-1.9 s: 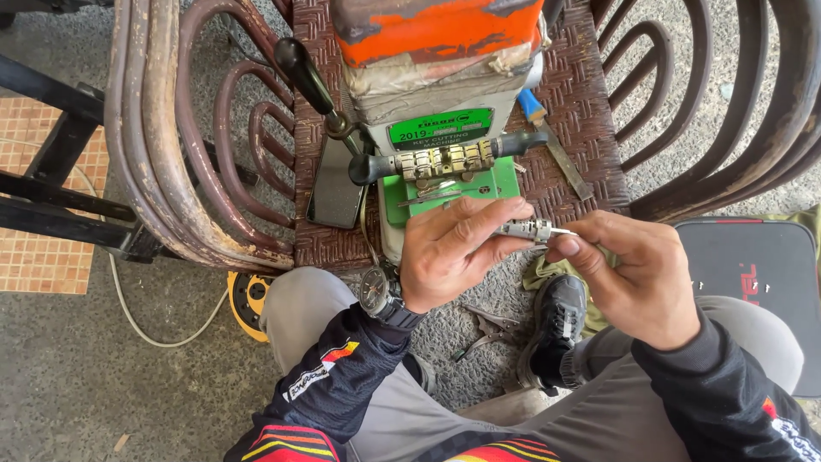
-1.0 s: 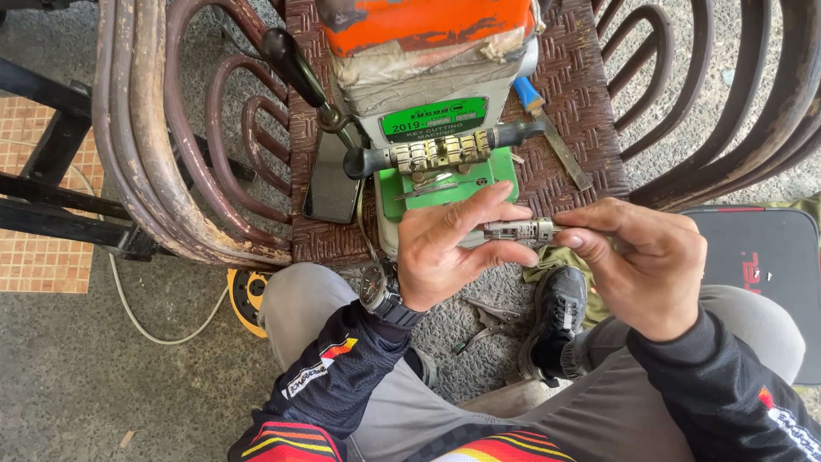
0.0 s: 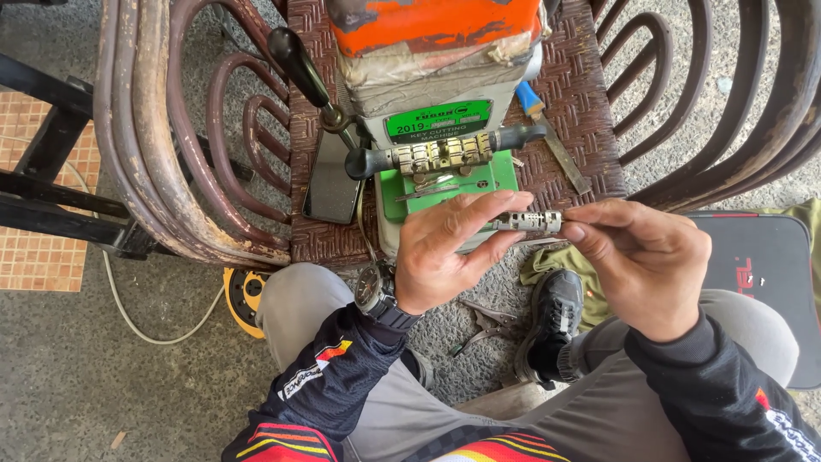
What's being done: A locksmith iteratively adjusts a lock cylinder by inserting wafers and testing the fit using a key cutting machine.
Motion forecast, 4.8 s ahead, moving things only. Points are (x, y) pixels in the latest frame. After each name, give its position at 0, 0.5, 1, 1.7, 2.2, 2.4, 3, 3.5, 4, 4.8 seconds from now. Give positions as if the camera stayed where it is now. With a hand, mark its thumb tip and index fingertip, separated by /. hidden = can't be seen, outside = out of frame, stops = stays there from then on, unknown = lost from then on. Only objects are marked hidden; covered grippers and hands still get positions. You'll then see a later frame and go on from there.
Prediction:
silver lock cylinder: (529, 222) (533, 219) (531, 226) (532, 227) (521, 217) (500, 200) (517, 227) (530, 243) (532, 232) (503, 204)
metal key: (570, 222) (573, 218) (570, 226) (568, 228) (553, 217) (595, 191) (552, 242) (563, 249) (554, 229) (588, 193)
left hand: (521, 231)/(507, 194) (518, 228)/(512, 192) (520, 236)/(514, 211) (535, 241)/(535, 218) (530, 233)/(527, 209) (510, 221)/(507, 199) (523, 242)/(524, 219) (532, 264)/(538, 242) (528, 243)/(530, 223) (507, 226)/(500, 204)
right hand: (565, 224)/(575, 214) (577, 220)/(571, 210) (570, 219)/(568, 220) (566, 223)/(566, 226) (550, 224)/(557, 214) (614, 204)/(614, 202) (573, 278)/(565, 265) (576, 283)/(557, 266) (556, 230)/(550, 241) (606, 200)/(596, 208)

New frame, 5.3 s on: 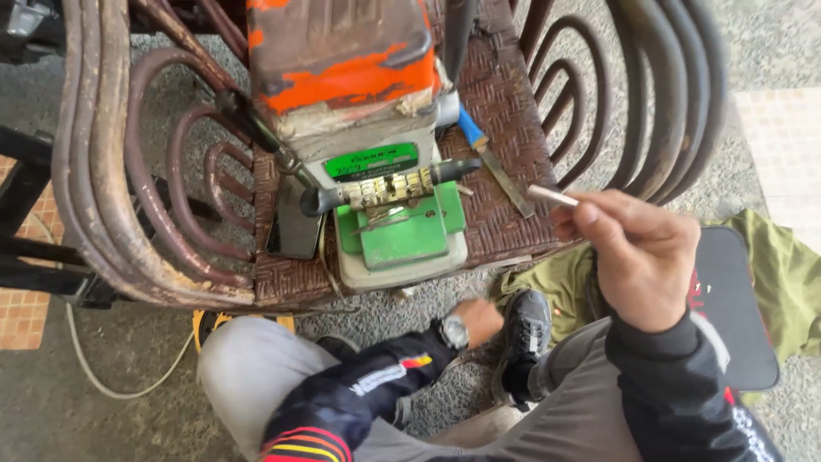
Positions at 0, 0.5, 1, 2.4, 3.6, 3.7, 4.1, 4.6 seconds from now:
metal key: (555, 196) (561, 218) (555, 224) (360, 214) (353, 208) stops
left hand: (486, 321)/(475, 328) (453, 317)/(454, 317) (455, 316)/(453, 318) (307, 190)/(319, 192) (311, 189)/(322, 218) (312, 181)/(324, 219) (308, 186)/(322, 198) (307, 189)/(321, 194)
right hand: (580, 208)/(568, 200) (569, 240)/(586, 232) (566, 240)/(581, 233) (370, 213)/(366, 220) (362, 211)/(357, 213) (360, 214)/(355, 214) (363, 214)/(361, 215) (354, 219)/(358, 218)

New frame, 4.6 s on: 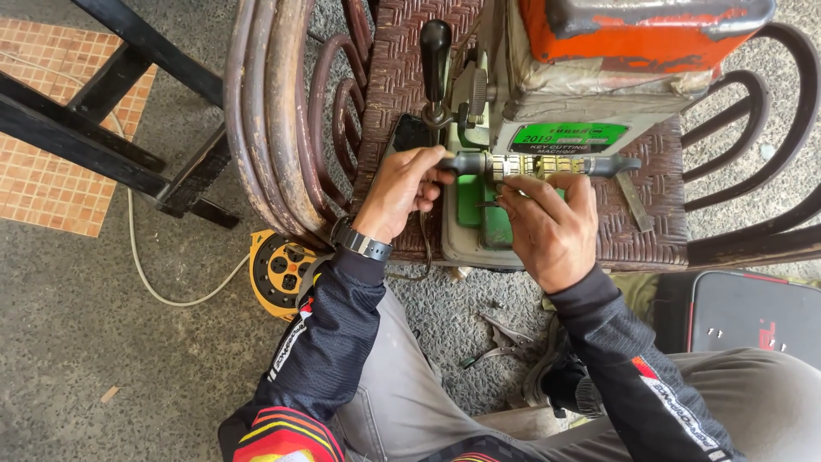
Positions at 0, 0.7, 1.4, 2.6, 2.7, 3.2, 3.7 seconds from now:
lever with black bulb grip: (435, 59) (435, 59) (435, 59) (435, 59) (435, 59) (441, 23) (435, 7)
left hand: (445, 151)/(448, 159) (446, 141)/(450, 185) (449, 141)/(455, 181) (445, 155)/(454, 174) (445, 153)/(453, 172) outside/(478, 14) outside/(458, 17)
right hand: (502, 194)/(505, 194) (504, 196)/(506, 195) (500, 189)/(500, 189) (500, 193)/(503, 191) (502, 195)/(504, 190) (646, 71)/(629, 24) (689, 108)/(676, 64)

